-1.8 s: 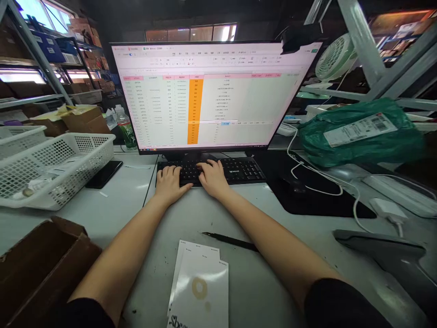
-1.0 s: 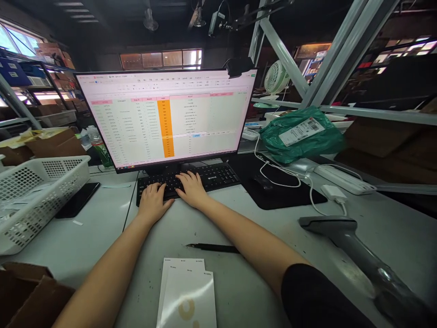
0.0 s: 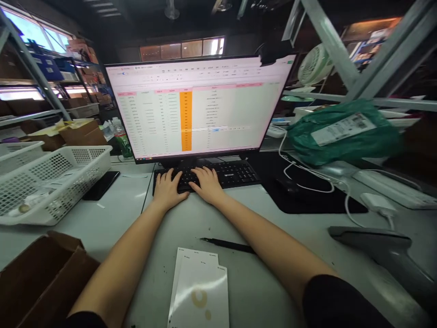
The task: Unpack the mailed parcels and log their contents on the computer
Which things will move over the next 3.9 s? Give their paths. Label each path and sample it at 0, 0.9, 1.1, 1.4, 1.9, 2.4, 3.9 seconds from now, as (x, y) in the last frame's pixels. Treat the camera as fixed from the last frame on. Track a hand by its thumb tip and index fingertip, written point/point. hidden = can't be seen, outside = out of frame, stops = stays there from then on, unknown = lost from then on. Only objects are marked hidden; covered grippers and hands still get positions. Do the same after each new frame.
stack of white beauty cards: (199, 291) (199, 291) (199, 291) (199, 291) (197, 295) (204, 289) (126, 244)
left hand: (186, 192)/(181, 173) (185, 191)/(181, 176) (185, 193)/(181, 176) (185, 195)/(185, 183) outside/(196, 248) (194, 320)/(188, 233) (129, 230)/(138, 219)
right hand: (191, 182)/(191, 171) (193, 181)/(193, 168) (205, 172)/(205, 163) (225, 182)/(227, 174) (209, 291)/(198, 252) (211, 293)/(198, 241) (274, 185)/(275, 177)

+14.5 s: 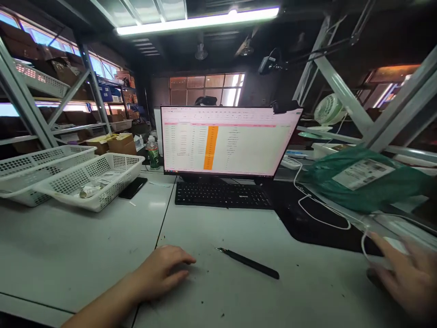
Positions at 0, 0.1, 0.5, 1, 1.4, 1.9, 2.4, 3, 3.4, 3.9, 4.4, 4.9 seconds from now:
black computer mouse: (297, 219) (297, 219) (291, 213) (288, 210) (287, 210) (287, 210) (287, 210) (286, 209) (287, 210) (288, 212) stops
left hand: (185, 271)/(195, 262) (185, 275)/(195, 266) (181, 268)/(191, 261) (186, 279)/(197, 274) (188, 280)/(197, 274) (187, 278)/(195, 273) (186, 280)/(195, 275) (186, 278)/(195, 273) (185, 278)/(195, 273) (186, 264)/(193, 261) (203, 216)/(199, 208) (200, 208)/(192, 194)

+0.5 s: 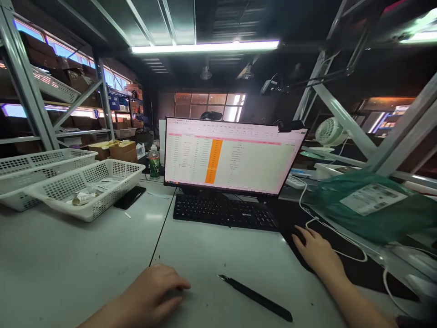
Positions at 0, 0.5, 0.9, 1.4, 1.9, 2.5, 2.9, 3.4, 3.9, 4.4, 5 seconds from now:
left hand: (176, 299)/(189, 291) (181, 315)/(194, 309) (183, 316)/(195, 309) (182, 314)/(192, 308) (182, 316)/(193, 310) (182, 314)/(192, 308) (180, 314)/(192, 308) (182, 294)/(191, 291) (203, 234)/(199, 225) (200, 225)/(192, 208) (204, 226)/(194, 208)

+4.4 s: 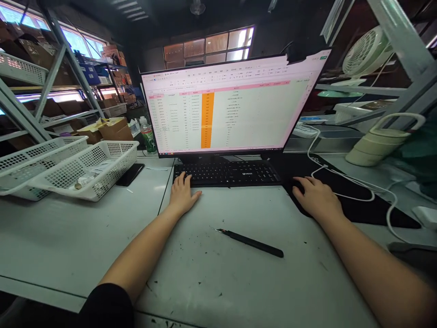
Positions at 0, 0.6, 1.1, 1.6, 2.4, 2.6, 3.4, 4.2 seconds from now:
black computer mouse: (300, 187) (299, 187) (299, 187) (300, 187) (299, 187) (299, 187) (291, 186) (300, 188)

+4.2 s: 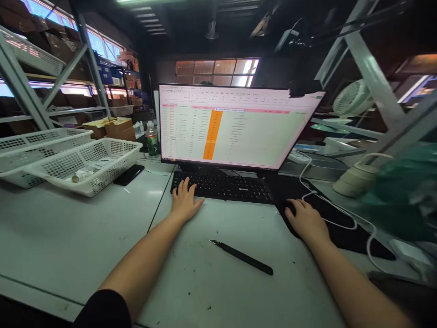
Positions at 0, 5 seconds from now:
left hand: (201, 199)/(195, 185) (183, 247)/(195, 248)

